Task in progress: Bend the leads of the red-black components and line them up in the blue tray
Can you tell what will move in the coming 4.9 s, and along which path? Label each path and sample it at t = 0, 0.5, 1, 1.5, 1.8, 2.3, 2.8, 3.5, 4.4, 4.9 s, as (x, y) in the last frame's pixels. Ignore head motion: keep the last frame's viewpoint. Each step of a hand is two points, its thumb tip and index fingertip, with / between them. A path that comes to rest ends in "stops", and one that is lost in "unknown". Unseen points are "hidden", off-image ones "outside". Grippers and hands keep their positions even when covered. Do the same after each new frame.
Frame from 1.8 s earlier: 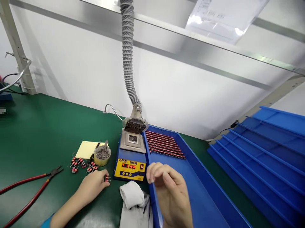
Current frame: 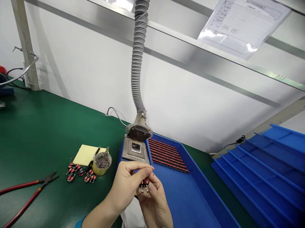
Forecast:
red-black wire-wound component: (144, 184) (146, 183) (153, 177) (156, 196) (154, 190) (153, 185) (145, 182) (143, 182) hidden hidden
left hand: (154, 166)/(155, 167) (156, 169)/(156, 171) (163, 184)/(160, 161) (171, 213)/(165, 173) (166, 206)/(162, 169) (162, 191)/(165, 177) (157, 183)/(155, 192) (157, 181)/(158, 190) (158, 188)/(161, 199) (161, 189)/(163, 199)

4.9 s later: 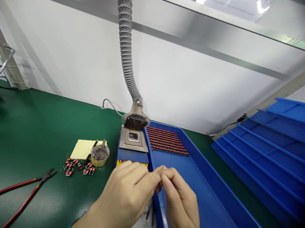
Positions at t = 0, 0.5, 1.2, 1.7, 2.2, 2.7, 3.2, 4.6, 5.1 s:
red-black wire-wound component: hidden hidden hidden (141, 188) hidden hidden hidden (143, 167) (140, 175)
left hand: (153, 177)/(156, 186) (153, 176)/(157, 185) (151, 175)/(156, 184) (157, 182)/(159, 194) (154, 178)/(159, 188) (153, 177)/(157, 186) (155, 181)/(160, 192) (154, 172)/(153, 153) (148, 160)/(148, 163)
right hand: (163, 174)/(159, 189) (161, 176)/(156, 185) (171, 172)/(165, 191) (162, 186)/(162, 184) (170, 181)/(166, 189) (170, 178)/(166, 194) (171, 177)/(168, 200) (169, 171)/(168, 180) (144, 171)/(144, 166)

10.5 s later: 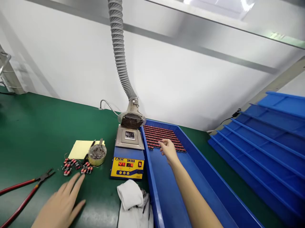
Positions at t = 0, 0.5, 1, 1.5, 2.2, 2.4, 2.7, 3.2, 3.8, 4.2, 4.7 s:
red-black wire-wound component: (89, 170) (89, 170) (94, 175) (144, 168) (139, 166) (132, 166) (135, 163) (140, 178) (136, 173) stops
left hand: (79, 192)/(82, 173) (83, 172)/(88, 168) (89, 174)/(94, 173) (143, 171)/(150, 166) (141, 159)/(146, 158) (138, 155)/(138, 158) (123, 148)/(124, 141) (151, 191)/(150, 156) (147, 186)/(146, 154) (148, 193)/(146, 152) (149, 186)/(148, 157)
right hand: (158, 139)/(158, 139) (170, 155)/(167, 167) (158, 161)/(156, 173) (151, 164)/(147, 162) (143, 163)/(143, 158) (137, 162)/(140, 161) (140, 164)/(142, 160) (150, 172)/(142, 170) (143, 167)/(139, 173) (160, 162)/(155, 168) (146, 165)/(145, 174)

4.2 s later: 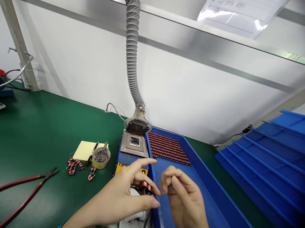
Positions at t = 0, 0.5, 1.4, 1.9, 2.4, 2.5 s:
red-black wire-wound component: (146, 187) (147, 185) (136, 180) (133, 177) stops
left hand: (157, 206)/(155, 162) (158, 198)/(157, 167) (152, 178)/(149, 187) (150, 174)/(148, 185) stops
right hand: (170, 174)/(165, 180) (156, 175)/(154, 185) (152, 178)/(152, 181) (151, 179)/(153, 177) (153, 189)/(148, 183) (156, 184)/(151, 174)

